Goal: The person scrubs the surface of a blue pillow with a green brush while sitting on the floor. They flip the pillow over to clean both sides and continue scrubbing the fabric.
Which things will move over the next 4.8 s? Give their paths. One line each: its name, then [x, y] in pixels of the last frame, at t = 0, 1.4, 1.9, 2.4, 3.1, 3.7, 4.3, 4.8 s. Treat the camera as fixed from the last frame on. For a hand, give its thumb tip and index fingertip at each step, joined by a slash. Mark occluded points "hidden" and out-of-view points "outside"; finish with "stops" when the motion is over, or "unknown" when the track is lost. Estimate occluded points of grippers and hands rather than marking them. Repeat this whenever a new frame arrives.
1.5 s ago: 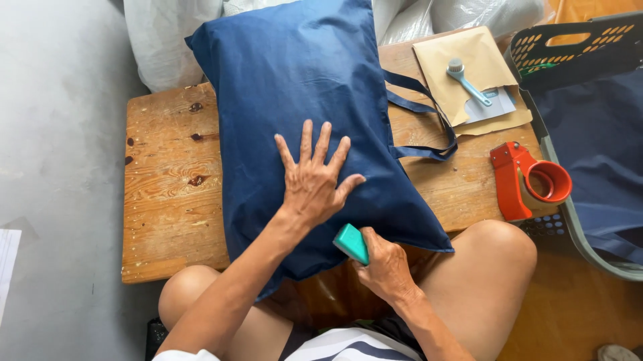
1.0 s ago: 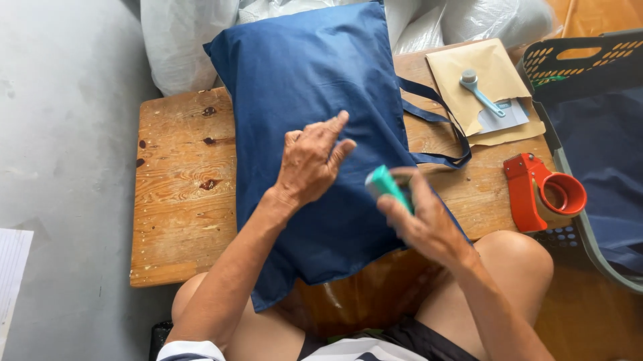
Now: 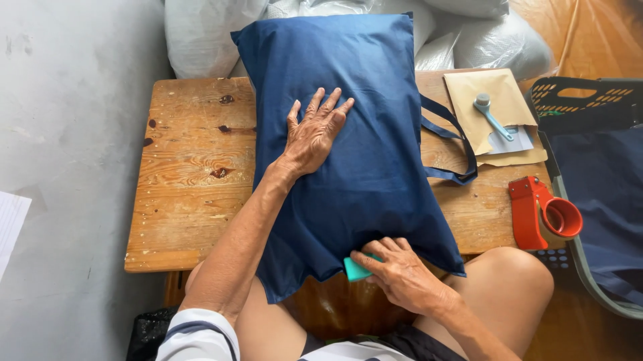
navy blue pillow with strap handles: [340, 152] [346, 146] [352, 144] [353, 145] [361, 144] [360, 146] [350, 147] [349, 145]
green scrub brush: [362, 266] [307, 106] [291, 219] [272, 103] [291, 199] [270, 178] [269, 207] [301, 293]
left hand: [341, 112]/[353, 99] [266, 123]/[269, 131] [270, 124]/[271, 132] [274, 124]/[277, 131] [263, 102]/[266, 110] [260, 94]/[263, 101] [258, 100]/[247, 114] [263, 110]/[251, 120]
right hand: [369, 271]/[351, 253] [308, 125]/[303, 100] [295, 230]/[279, 212] [278, 125]/[269, 99] [301, 213]/[282, 194] [278, 186]/[267, 170] [281, 222]/[266, 199] [315, 295]/[294, 278]

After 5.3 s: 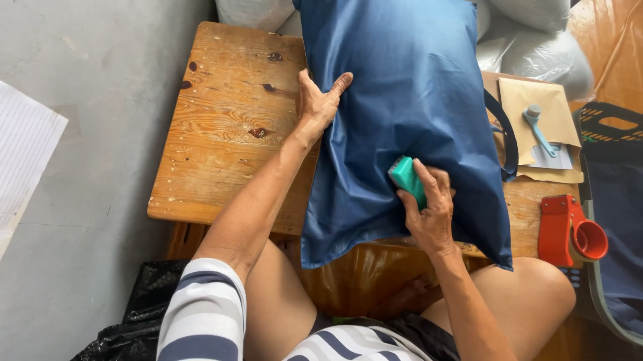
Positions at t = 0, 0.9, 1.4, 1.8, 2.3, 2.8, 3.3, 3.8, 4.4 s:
navy blue pillow with strap handles: [400, 116] [401, 107] [407, 103] [403, 99] [411, 111] stops
green scrub brush: [408, 179] [406, 186] [407, 199] [429, 141] [377, 199] [398, 222] [414, 194] [431, 273] [440, 208]
left hand: [351, 72]/[307, 69] [355, 91]/[334, 107] [367, 102]/[325, 111] [347, 160]/[302, 110] [400, 147]/[399, 86] [405, 153]/[412, 122] [404, 154]/[415, 125] [402, 153]/[427, 114] [449, 174]/[440, 138]
right hand: [399, 191]/[417, 162] [395, 194]/[414, 178] [405, 214]/[412, 187] [417, 159]/[438, 132] [379, 209]/[379, 189] [404, 233]/[405, 209] [415, 202]/[418, 185] [442, 282]/[435, 264] [452, 220]/[446, 201]

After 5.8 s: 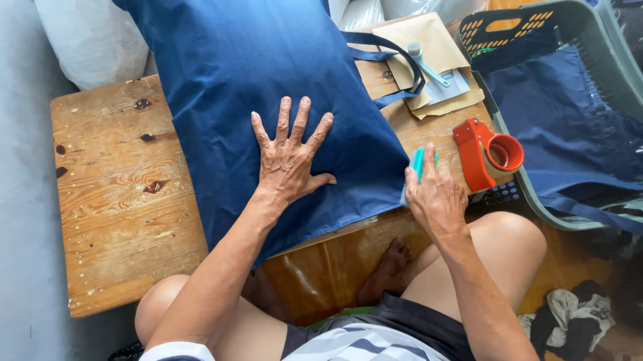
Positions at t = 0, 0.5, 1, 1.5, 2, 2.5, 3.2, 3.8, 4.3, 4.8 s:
green scrub brush: [418, 168] [394, 160] [433, 198] [253, 189] [268, 292] [228, 223] [229, 298] [255, 220] [275, 263] [307, 207]
left hand: [330, 180]/[332, 114] [329, 180]/[335, 116] [336, 165]/[325, 116] [266, 140]/[257, 109] [277, 152]/[254, 116] [277, 155]/[248, 124] stops
right hand: [405, 171]/[424, 144] [385, 166]/[395, 141] [424, 205]/[447, 173] [256, 196]/[255, 179] [274, 289]/[259, 269] [221, 217]/[234, 211] [230, 304]/[230, 285] [267, 228]/[257, 210] [288, 270]/[275, 249] [318, 217]/[307, 200]

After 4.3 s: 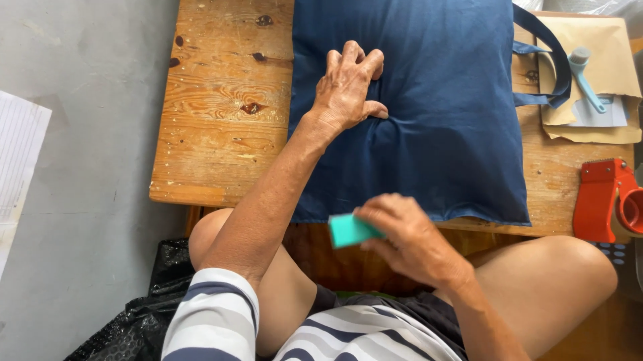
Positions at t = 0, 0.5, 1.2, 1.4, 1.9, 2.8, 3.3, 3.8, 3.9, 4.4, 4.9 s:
navy blue pillow with strap handles: [406, 85] [406, 85] [406, 85] [406, 85] [393, 68] [365, 93] [372, 96] stops
green scrub brush: [354, 230] [392, 186] [440, 173] [448, 206] [447, 181] [455, 103] [408, 153] [406, 204] [414, 225] [440, 196] [469, 209]
left hand: [388, 120]/[374, 79] [387, 122]/[374, 80] [386, 117]/[377, 81] [387, 115]/[366, 73] [303, 103]/[297, 109] [417, 189]/[415, 199] [419, 113]/[417, 59] [413, 135]/[421, 69] [412, 134]/[419, 70] [413, 135]/[421, 70] [411, 131]/[417, 66]
right hand: [364, 241]/[359, 216] [399, 200]/[396, 179] [442, 181]/[449, 161] [450, 224]/[453, 198] [444, 192]/[457, 162] [451, 119]/[471, 89] [413, 159]/[414, 142] [411, 217]/[405, 194] [423, 231]/[409, 210] [450, 210]/[442, 186] [465, 222]/[489, 196]

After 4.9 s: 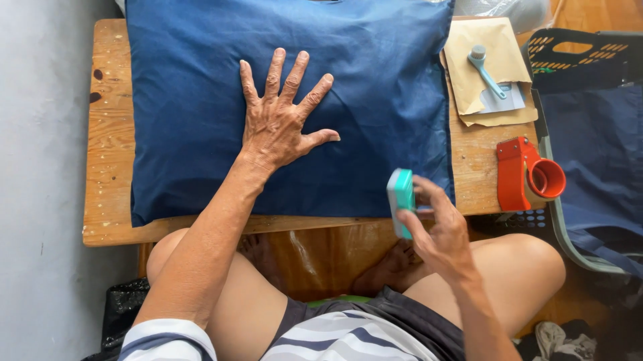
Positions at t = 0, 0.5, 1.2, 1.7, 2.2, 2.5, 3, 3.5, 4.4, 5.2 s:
green scrub brush: [403, 202] [437, 193] [342, 157] [330, 208] [288, 154] [274, 174] [269, 226] [253, 164] [288, 160] [306, 239]
left hand: [340, 136]/[333, 76] [339, 135]/[333, 74] [335, 126]/[332, 76] [333, 125]/[333, 83] [288, 93]/[327, 84] [292, 96]/[326, 82] [298, 101]/[326, 82] [280, 78]/[320, 88] [309, 117]/[306, 78] [311, 121]/[308, 77]
right hand: [402, 214]/[418, 187] [426, 197]/[449, 173] [348, 165]/[356, 149] [339, 219]/[329, 197] [292, 161]/[295, 144] [277, 181]/[277, 166] [278, 241]/[267, 218] [254, 170]/[256, 150] [294, 167]/[295, 154] [315, 246]/[302, 226]

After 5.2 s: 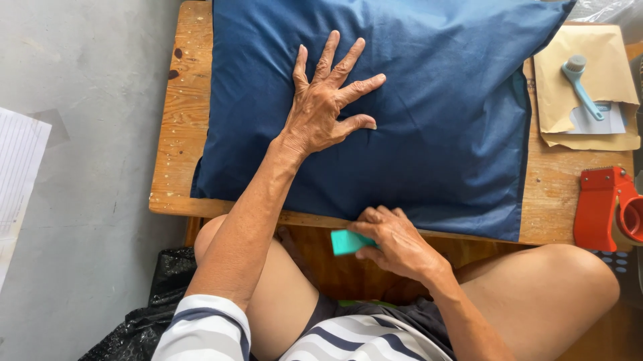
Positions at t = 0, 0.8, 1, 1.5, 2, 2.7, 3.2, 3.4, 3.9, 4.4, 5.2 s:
green scrub brush: [352, 242] [383, 218] [396, 262] [422, 201] [467, 182] [474, 210] [468, 88] [405, 85] [444, 145] [413, 161] [485, 160]
left hand: [377, 124]/[384, 78] [379, 123]/[385, 78] [378, 123]/[384, 78] [379, 123]/[386, 79] [378, 121]/[384, 76] [283, 70]/[227, 31] [290, 151]/[236, 144] [310, 166]/[266, 166] [345, 162]/[332, 180] [390, 169]/[374, 103] [394, 186]/[393, 125]
right hand: [360, 250]/[349, 228] [387, 231]/[380, 207] [408, 269]/[394, 246] [433, 213]/[426, 193] [454, 186]/[508, 159] [470, 205]/[509, 183] [456, 93]/[490, 58] [400, 111]/[412, 72] [433, 152]/[461, 116] [408, 157]/[437, 127] [480, 161]/[509, 129]

